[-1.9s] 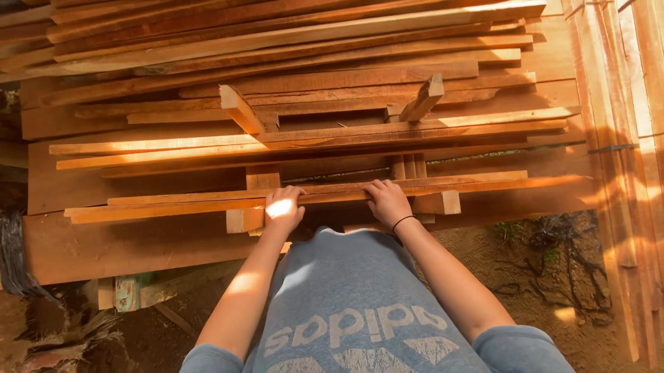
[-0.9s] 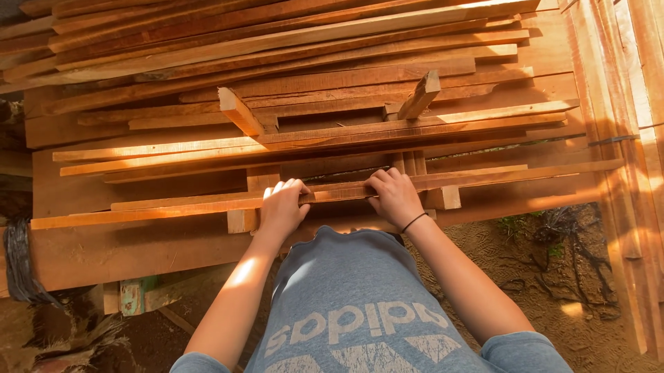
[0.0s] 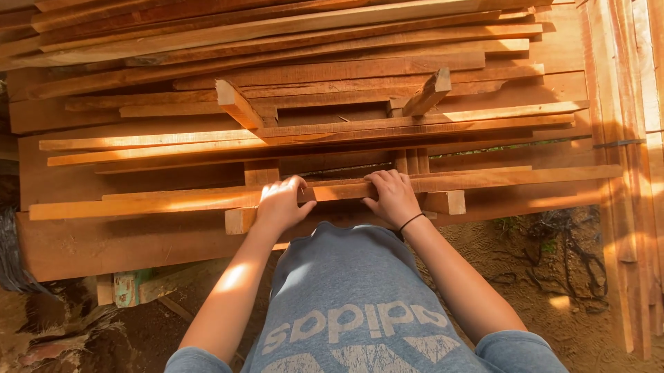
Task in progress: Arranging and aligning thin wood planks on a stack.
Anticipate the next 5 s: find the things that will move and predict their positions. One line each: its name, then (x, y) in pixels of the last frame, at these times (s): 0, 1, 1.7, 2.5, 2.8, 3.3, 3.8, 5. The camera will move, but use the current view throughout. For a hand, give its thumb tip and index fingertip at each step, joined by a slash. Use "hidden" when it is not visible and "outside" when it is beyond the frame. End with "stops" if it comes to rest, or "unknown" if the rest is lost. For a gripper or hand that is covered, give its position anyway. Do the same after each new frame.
thin brown wood plank: (315, 153) (315, 153) (315, 167) (318, 179) stops
long reddish wood plank: (313, 140) (313, 140) (313, 140) (313, 140) (313, 140) (313, 148) (318, 167) (316, 173)
left hand: (310, 205)/(302, 188) (310, 166)/(302, 154) (310, 176)/(296, 163) (310, 173)/(303, 180) (308, 170)/(300, 170) (308, 172)/(293, 149) (307, 171)/(300, 163) (306, 174)/(300, 168)
right hand: (366, 203)/(368, 179) (366, 162)/(373, 151) (365, 167)/(378, 154) (360, 175)/(371, 178) (363, 166)/(373, 160) (362, 166)/(376, 139) (366, 165)/(374, 158) (366, 173)/(375, 159)

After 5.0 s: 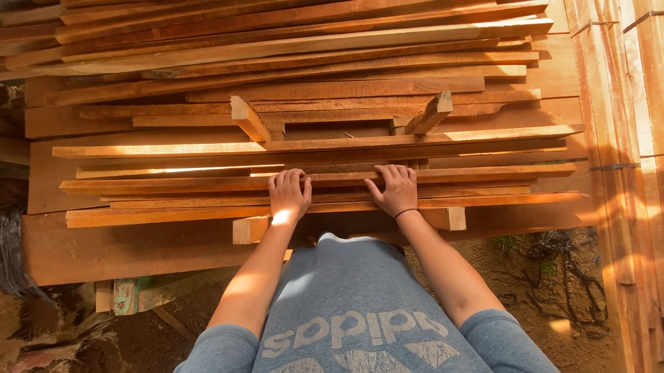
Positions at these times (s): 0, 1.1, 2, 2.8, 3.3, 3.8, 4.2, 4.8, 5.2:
long reddish wood plank: (320, 180) (322, 193) (321, 198) (326, 195) stops
slim tan wood plank: (320, 160) (320, 160) (320, 160) (320, 160) (320, 160) (320, 160) (326, 170) stops
left hand: (308, 181)/(303, 175) (321, 202)/(306, 187) (324, 210)/(316, 194) (317, 173)/(311, 158) (323, 179)/(306, 160) (327, 172)/(303, 142) (323, 173)/(310, 166) (319, 174)/(307, 169) (314, 177)/(307, 170)
right hand: (368, 181)/(377, 168) (364, 208)/(377, 183) (361, 209)/(366, 190) (363, 176)/(373, 181) (363, 173)/(378, 154) (362, 169)/(384, 134) (366, 169)/(372, 164) (363, 175)/(374, 165) (366, 175)/(375, 165)

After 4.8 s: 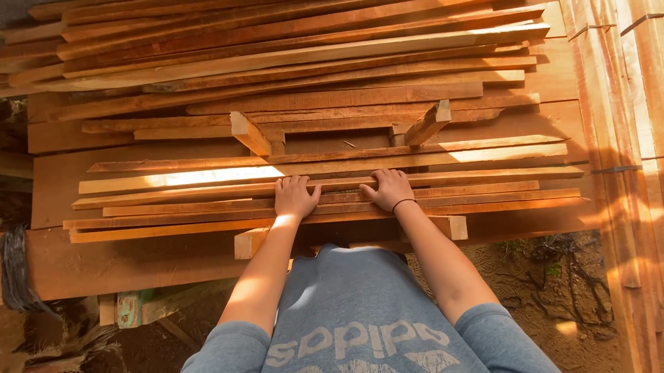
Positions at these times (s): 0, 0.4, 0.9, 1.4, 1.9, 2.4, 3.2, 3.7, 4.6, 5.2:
pale wood plank: (324, 168) (324, 168) (324, 168) (324, 168) (325, 165) (325, 170) (326, 182) (327, 188) (334, 190) (333, 194)
left hand: (319, 184)/(307, 178) (314, 187)/(306, 180) (312, 174)/(305, 184) (319, 176)/(310, 160) (329, 184)/(302, 154) (325, 180)/(310, 166) (322, 183)/(312, 174) (316, 180)/(309, 183) (334, 194)/(318, 188) (336, 206)/(320, 185)
right hand: (363, 184)/(374, 173) (366, 184)/(375, 174) (367, 181)/(372, 182) (356, 177)/(365, 155) (355, 175)/(369, 147) (361, 178)/(368, 164) (353, 184)/(364, 172) (355, 186)/(363, 177) (350, 197)/(363, 185) (355, 202)/(362, 185)

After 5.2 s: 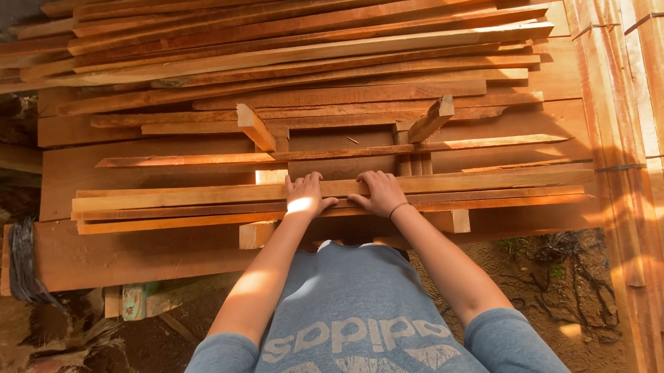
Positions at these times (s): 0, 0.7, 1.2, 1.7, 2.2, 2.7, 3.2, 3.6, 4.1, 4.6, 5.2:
long orange wood plank: (334, 212) (334, 212) (334, 212) (334, 212) (334, 212) (334, 212) (334, 212) (330, 208) (310, 211) (320, 191) (308, 180)
long reddish wood plank: (332, 204) (332, 204) (332, 204) (332, 204) (332, 204) (332, 204) (332, 204) (328, 199) (308, 202) (317, 182) (306, 171)
pale wood plank: (332, 189) (328, 193) (328, 193) (328, 193) (328, 193) (328, 193) (328, 193) (328, 191) (309, 194) (317, 174) (305, 162)
dark wood plank with pointed ends: (332, 154) (332, 154) (337, 164) (335, 171) (331, 178) (332, 186) (328, 187) (331, 183) (312, 186) (320, 165) (309, 153)
left hand: (335, 202)/(319, 181) (329, 167)/(319, 157) (337, 180)/(316, 156) (333, 176)/(316, 168) (322, 175)/(315, 174) (324, 195)/(317, 183) (317, 200)/(318, 197) (296, 222)/(308, 218) (300, 211)/(313, 202) (302, 188)/(318, 184) (314, 186)/(315, 190)
right hand: (353, 197)/(361, 181) (347, 188)/(359, 185) (357, 164)/(370, 163) (356, 166)/(371, 168) (359, 174)/(365, 170) (359, 194)/(366, 180) (354, 226)/(359, 179) (363, 218)/(355, 174) (366, 217)/(354, 175) (366, 193)/(351, 151) (361, 182)/(354, 133)

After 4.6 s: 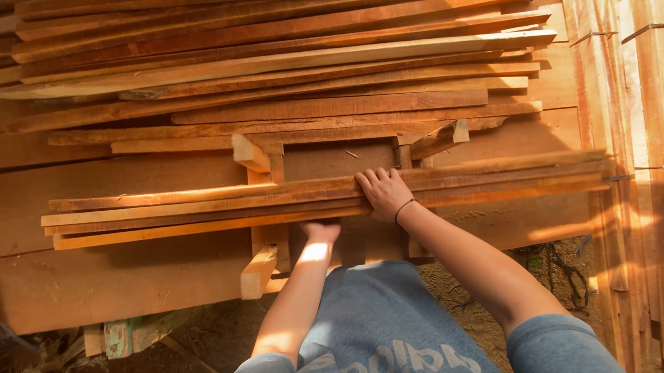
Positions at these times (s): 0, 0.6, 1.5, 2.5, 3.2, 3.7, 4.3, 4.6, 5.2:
long orange wood plank: (327, 213) (313, 202) (325, 192) stops
short orange-brown wood plank: hidden hidden (341, 221) (340, 237) stops
long reddish wood plank: (324, 205) (310, 193) (323, 184) stops
pale wood plank: (324, 196) (310, 183) (324, 179) stops
dark wood plank with pointed ends: (326, 185) (313, 173) (327, 169) stops
left hand: (306, 210)/(322, 203) (320, 209)/(319, 210) (323, 237)/(308, 216) (323, 246)/(314, 232) (333, 243)/(315, 224) (319, 246)/(319, 233) (337, 241)/(321, 216) (328, 226)/(313, 203) (313, 215)/(302, 203)
right hand: (375, 215)/(359, 172) (368, 202)/(362, 153) (365, 230)/(375, 211) (372, 246)/(374, 229) (373, 236)/(380, 220) (384, 242)/(381, 228) (377, 220)/(386, 203) (374, 217)/(392, 194) (375, 211)/(388, 198)

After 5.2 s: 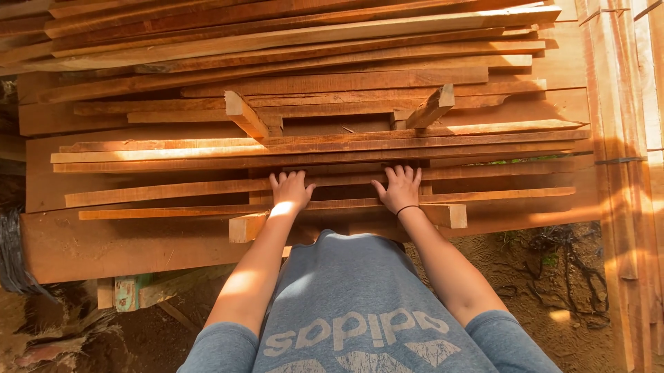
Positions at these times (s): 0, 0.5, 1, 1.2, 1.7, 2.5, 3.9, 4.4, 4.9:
long orange wood plank: (320, 160) (320, 160) (320, 160) (320, 160) (320, 160) (325, 166) (322, 205) stops
thin brown wood plank: (322, 181) (322, 192) (322, 188) (320, 195) stops
left hand: (313, 186)/(303, 175) (322, 193)/(314, 186) (314, 194)/(306, 181) (322, 205)/(308, 190) (323, 208)/(309, 190) (307, 178)/(303, 163) (298, 213)/(298, 200) (303, 216)/(305, 195) (302, 215)/(306, 201)
right hand: (373, 183)/(387, 171) (368, 189)/(380, 184) (368, 191)/(377, 174) (362, 198)/(374, 185) (362, 207)/(371, 184) (374, 173)/(378, 158) (379, 211)/(378, 197) (376, 210)/(374, 191) (372, 211)/(370, 199)

